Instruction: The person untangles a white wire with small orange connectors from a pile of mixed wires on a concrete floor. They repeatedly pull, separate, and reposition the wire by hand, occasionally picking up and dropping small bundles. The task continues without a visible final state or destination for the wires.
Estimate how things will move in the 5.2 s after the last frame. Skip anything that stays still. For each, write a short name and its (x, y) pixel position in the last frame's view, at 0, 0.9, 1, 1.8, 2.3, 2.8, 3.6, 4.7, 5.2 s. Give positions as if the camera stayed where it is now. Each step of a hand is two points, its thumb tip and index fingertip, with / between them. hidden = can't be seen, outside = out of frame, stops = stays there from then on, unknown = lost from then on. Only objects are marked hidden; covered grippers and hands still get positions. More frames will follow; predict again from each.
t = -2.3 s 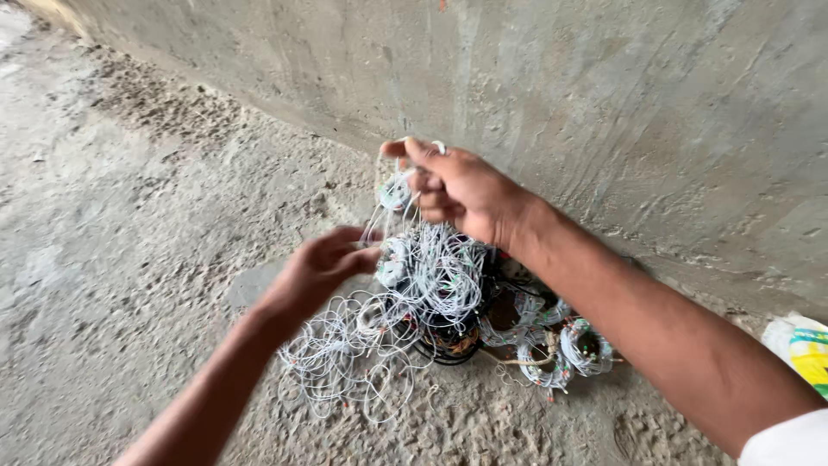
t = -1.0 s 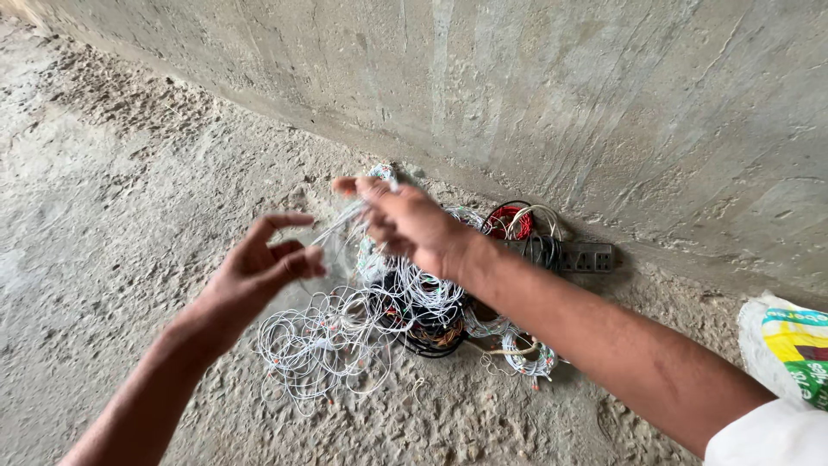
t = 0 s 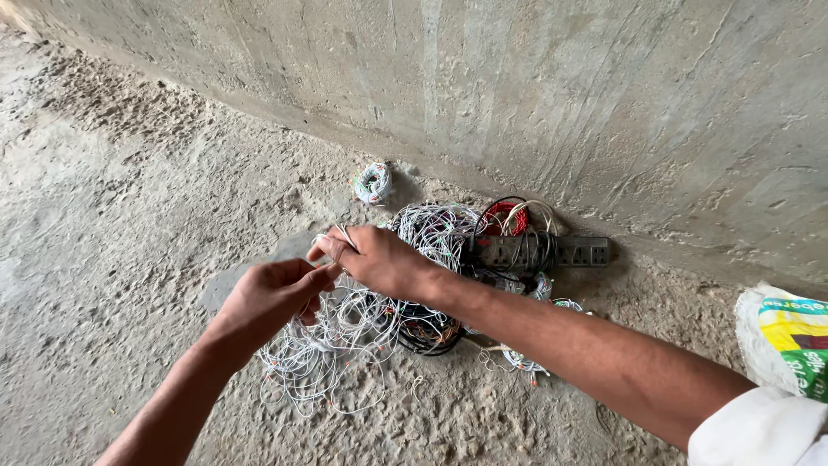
white wire with small orange connectors: (339, 265) (365, 220) (348, 238) (405, 194) (428, 167) (351, 231) (398, 166) (370, 187) (352, 243)
left hand: (327, 273)/(326, 294) (321, 261)/(326, 291) (340, 263)/(340, 286) (319, 286)/(323, 294) (306, 267)/(313, 282) (331, 241)/(330, 218) (344, 290)/(355, 285) (341, 252)/(345, 281) (339, 259)/(337, 258)
right hand: (325, 240)/(315, 256) (375, 168)/(353, 173) (333, 205)/(308, 222) (426, 150)/(402, 166) (460, 120)/(437, 126) (330, 227)/(324, 223) (419, 130)/(397, 128) (377, 177)/(356, 157) (339, 241)/(373, 260)

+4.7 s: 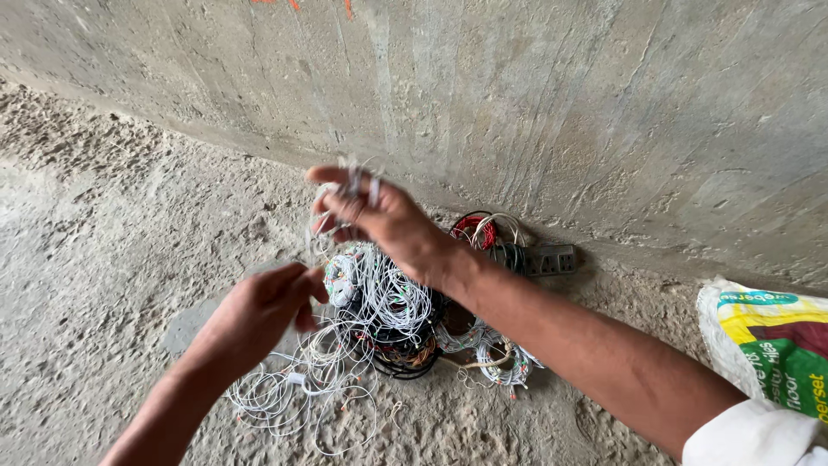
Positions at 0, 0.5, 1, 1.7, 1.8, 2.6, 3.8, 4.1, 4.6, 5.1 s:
white wire with small orange connectors: (334, 214) (320, 270) (340, 188) (337, 233) (331, 242) (335, 229) (319, 275) (320, 263) (327, 214) (415, 168)
left hand: (309, 280)/(315, 309) (307, 287)/(306, 286) (306, 336)/(319, 330) (313, 281)/(326, 271) (305, 279)/(320, 269) (306, 305)/(295, 256) (288, 272)/(302, 292) (286, 280)/(291, 300) (308, 312)/(317, 305) (266, 331)/(281, 334)
right hand: (339, 204)/(317, 185) (306, 270)/(344, 285) (359, 151)/(350, 144) (332, 214)/(313, 203) (315, 226)/(295, 222) (330, 201)/(303, 193) (302, 270)/(289, 263) (312, 233)/(292, 234) (339, 182)/(317, 172) (451, 124)/(445, 117)

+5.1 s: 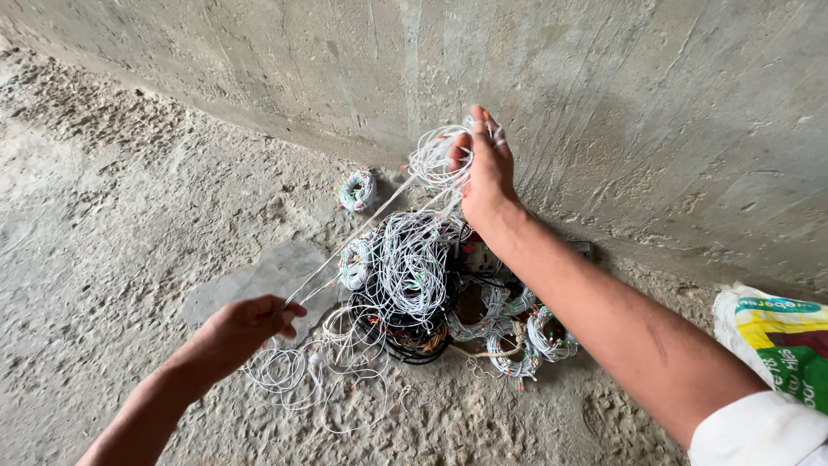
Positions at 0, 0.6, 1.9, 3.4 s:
white wire with small orange connectors: (440, 158) (337, 238) (439, 177) (391, 179)
left hand: (287, 313)/(300, 317) (330, 266)/(356, 270) (307, 307)/(330, 305) (326, 274)/(364, 309)
right hand: (479, 115)/(472, 108) (339, 224)/(311, 216) (470, 131)/(461, 122) (420, 135)/(400, 135)

